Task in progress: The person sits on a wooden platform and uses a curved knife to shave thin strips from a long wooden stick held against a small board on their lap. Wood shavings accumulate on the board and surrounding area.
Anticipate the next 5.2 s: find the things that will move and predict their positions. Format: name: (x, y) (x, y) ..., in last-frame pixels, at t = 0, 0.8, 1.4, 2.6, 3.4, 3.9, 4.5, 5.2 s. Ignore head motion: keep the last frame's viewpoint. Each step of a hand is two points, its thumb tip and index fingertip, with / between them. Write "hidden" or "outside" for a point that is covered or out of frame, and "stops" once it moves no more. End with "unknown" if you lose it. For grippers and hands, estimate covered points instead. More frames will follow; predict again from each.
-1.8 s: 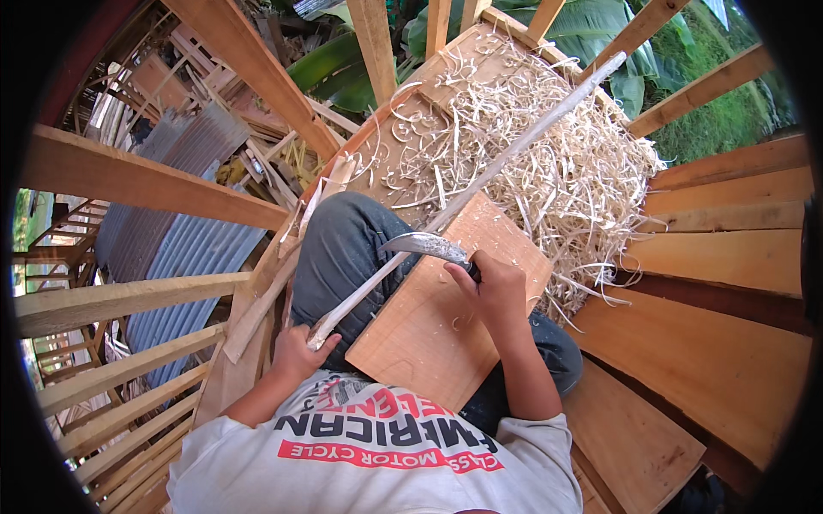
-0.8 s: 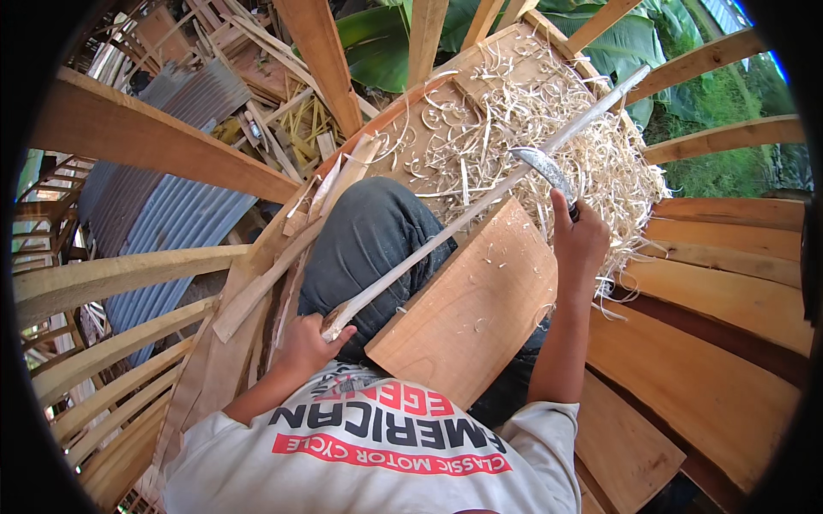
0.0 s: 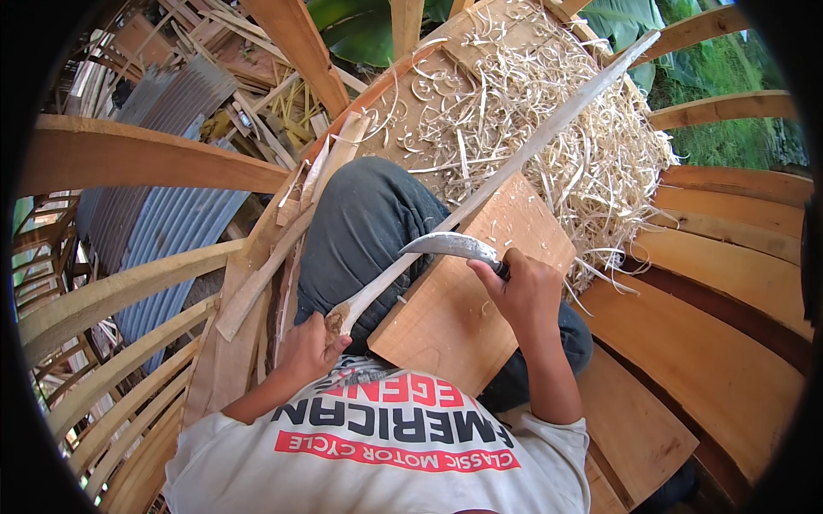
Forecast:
long pale wooden stick: (495, 181) (479, 186) (483, 184) (466, 168) (468, 158) (481, 153) (481, 170) (508, 195)
curved knife: (465, 247) (466, 227) (508, 191) (466, 206) (527, 118) (614, 108) (556, 177) (457, 283)
left hand: (354, 342)/(322, 330) (361, 338)/(330, 326) (361, 337)/(329, 328) (352, 334)/(325, 328) (349, 330)/(326, 328) (347, 332)/(325, 328) (354, 338)/(327, 329) (376, 353)/(364, 333)
right hand: (470, 264)/(511, 278) (467, 243)/(514, 254) (504, 212)/(544, 234) (470, 219)/(517, 233) (519, 141)/(552, 174) (585, 131)/(578, 168) (617, 187)/(595, 220) (455, 299)/(501, 308)

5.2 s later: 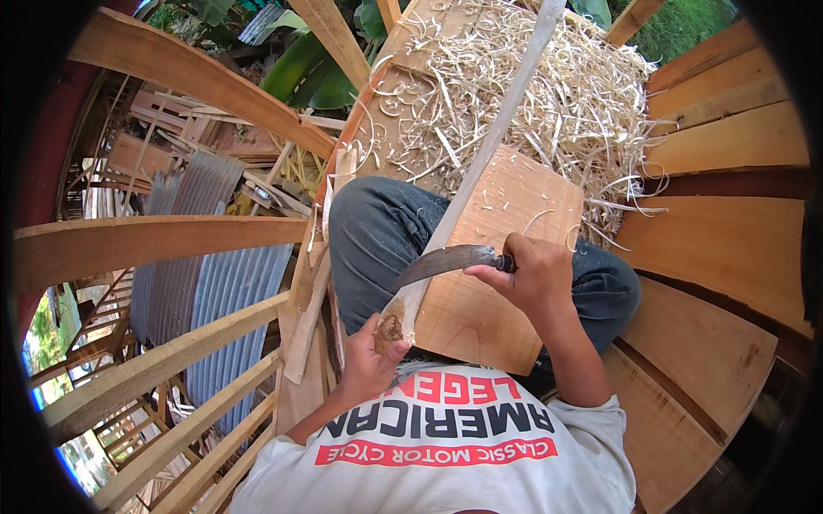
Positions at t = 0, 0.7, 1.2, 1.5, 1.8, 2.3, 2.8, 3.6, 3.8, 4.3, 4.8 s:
long pale wooden stick: (481, 162) (481, 175) (490, 164) (536, 169) (485, 150) (495, 155) (523, 178) (523, 186) (526, 194) (553, 211) (556, 203)
curved knife: (463, 257) (483, 230) (507, 199) (608, 139) (539, 232) (469, 278) (490, 271) (478, 285) (487, 277) (585, 197) (590, 200)
left hand: (407, 342)/(400, 332) (408, 349)/(403, 333) (412, 353)/(405, 337) (417, 350)/(407, 343) (409, 331)/(406, 313) (415, 336)/(418, 302) (441, 354)/(443, 324) (427, 349)/(447, 319) (430, 352)/(450, 319) (440, 367)/(460, 326) (443, 358)/(448, 315)
right hand: (465, 271)/(516, 267) (484, 244)/(543, 240) (519, 199)/(567, 208) (596, 160)/(610, 183) (527, 246)/(549, 263) (499, 275)/(510, 290) (537, 254)/(542, 263) (515, 267)/(521, 273) (527, 255)/(533, 261) (606, 200)/(605, 208) (581, 214)/(581, 236)

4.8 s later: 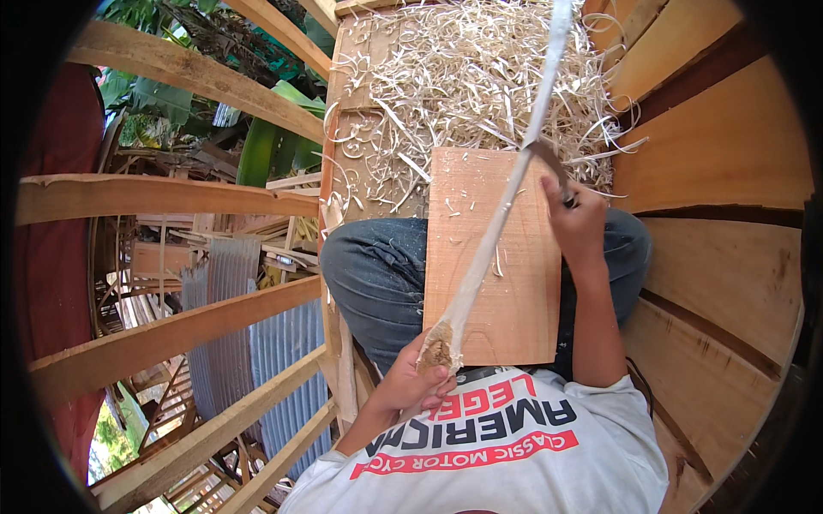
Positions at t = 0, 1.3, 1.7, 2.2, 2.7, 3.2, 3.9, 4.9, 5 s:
long pale wooden stick: (514, 182) (449, 162) (461, 167) (446, 160) (452, 165) (465, 169) (527, 182) (498, 180) (500, 181)
curved knife: (553, 164) (457, 168) (494, 127) (458, 224) (469, 202) (472, 228) (570, 86) (552, 89) (563, 66)
left hand: (447, 367)/(451, 325) (409, 370)/(417, 327) (405, 380)/(422, 341) (402, 365)/(407, 325) (417, 372)/(412, 340) (420, 375)/(416, 343) (443, 388)/(442, 367) (432, 384)/(435, 346) (431, 384)/(436, 345)
right hand: (547, 182)/(559, 203) (483, 157)/(515, 147) (528, 121)/(544, 129) (480, 236)/(504, 221) (492, 197)/(528, 193) (489, 242)/(534, 235) (577, 108)/(602, 134) (556, 103)/(590, 126) (561, 85)/(597, 115)

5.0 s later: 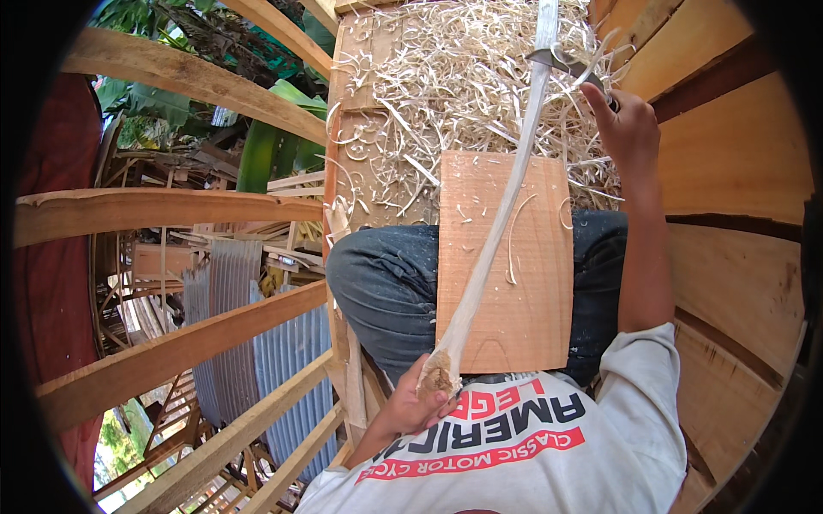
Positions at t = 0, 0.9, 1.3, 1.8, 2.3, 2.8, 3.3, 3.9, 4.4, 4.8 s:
long pale wooden stick: (512, 188) (477, 182) (534, 193) (482, 187) (466, 189) (508, 189) (417, 190) (485, 186) (474, 185) (516, 197)
curved knife: (576, 69) (492, 217) (579, 97) (525, 126) (486, 213) (566, 93) (471, 229) (458, 270) (488, 257) (560, 141)
left hand: (444, 396)/(447, 355) (441, 377)/(430, 363) (459, 393)/(446, 377) (436, 383)/(434, 351) (421, 382)/(438, 348) (436, 392)/(454, 356) (372, 383)/(413, 390) (427, 391)/(455, 365) (440, 394)/(455, 376) (462, 399)/(470, 382)
right hand: (576, 90)/(609, 120) (501, 234)/(556, 227) (581, 117)/(607, 142) (532, 150)/(566, 165) (490, 230)/(546, 221) (565, 109)/(601, 132) (486, 243)/(515, 242) (461, 297)/(473, 295) (529, 252)/(538, 251) (575, 171)/(588, 178)

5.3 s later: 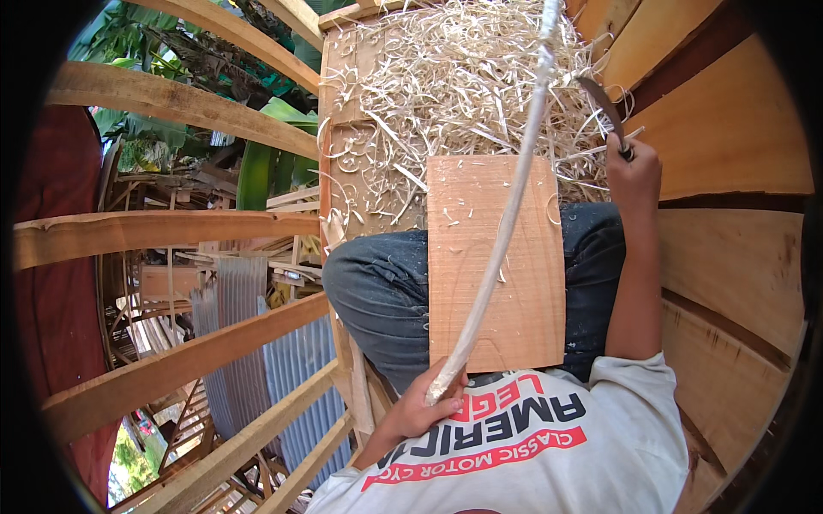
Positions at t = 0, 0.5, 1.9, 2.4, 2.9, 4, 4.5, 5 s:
long pale wooden stick: (514, 200) (485, 200) (454, 185) (431, 197) (456, 186) (476, 177) (465, 174) (464, 166)
curved knife: (610, 111) (501, 236) (523, 176) (452, 210) (434, 232) (455, 203) (464, 197) (467, 211)
left hand: (462, 399)/(465, 376) (460, 388)/(453, 367) (431, 370)/(418, 350) (399, 391)/(387, 373) (409, 384)/(394, 369) (408, 380)/(396, 356) (404, 375)/(393, 358) (403, 375)/(392, 359)
right hand: (606, 145)/(610, 157) (538, 225)/(543, 225) (535, 203)/(556, 210) (487, 226)/(495, 214) (467, 240)/(480, 227) (502, 209)/(492, 193) (515, 202)/(502, 186) (515, 216)/(501, 200)

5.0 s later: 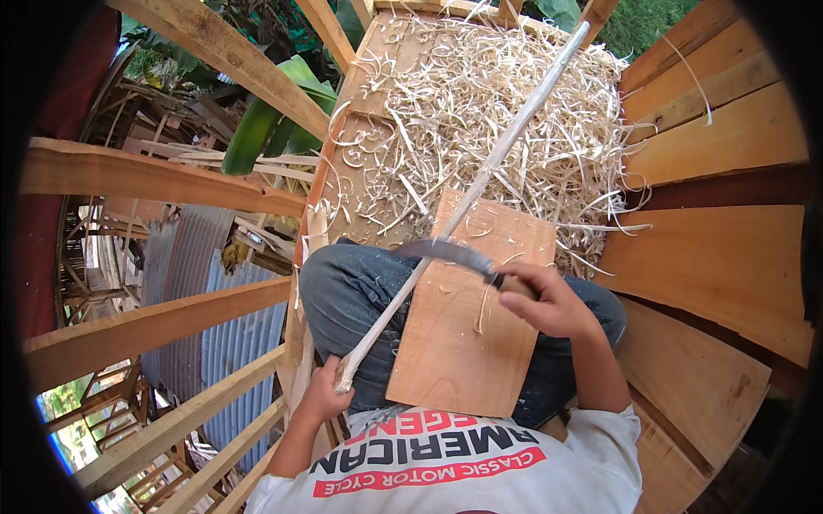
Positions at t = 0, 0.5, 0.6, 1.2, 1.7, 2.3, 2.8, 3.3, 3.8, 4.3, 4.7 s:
long pale wooden stick: (468, 200) (458, 196) (454, 198) (459, 204) (461, 200) (449, 195) (441, 191) (439, 190) (448, 192) stops
curved knife: (468, 258) (509, 186) (483, 219) (487, 204) (493, 202) (457, 256) (463, 246) (473, 244) (503, 184) (499, 187) (505, 183)
right hand: (513, 280)/(504, 258) (522, 249)/(522, 234) (508, 267)/(509, 252) (512, 258)/(509, 244) (518, 258)/(518, 243) (512, 261)/(522, 249) (526, 249)/(540, 245) (516, 274)/(530, 260) (523, 245)/(539, 240) (519, 243)/(530, 240) (531, 237)/(543, 235)

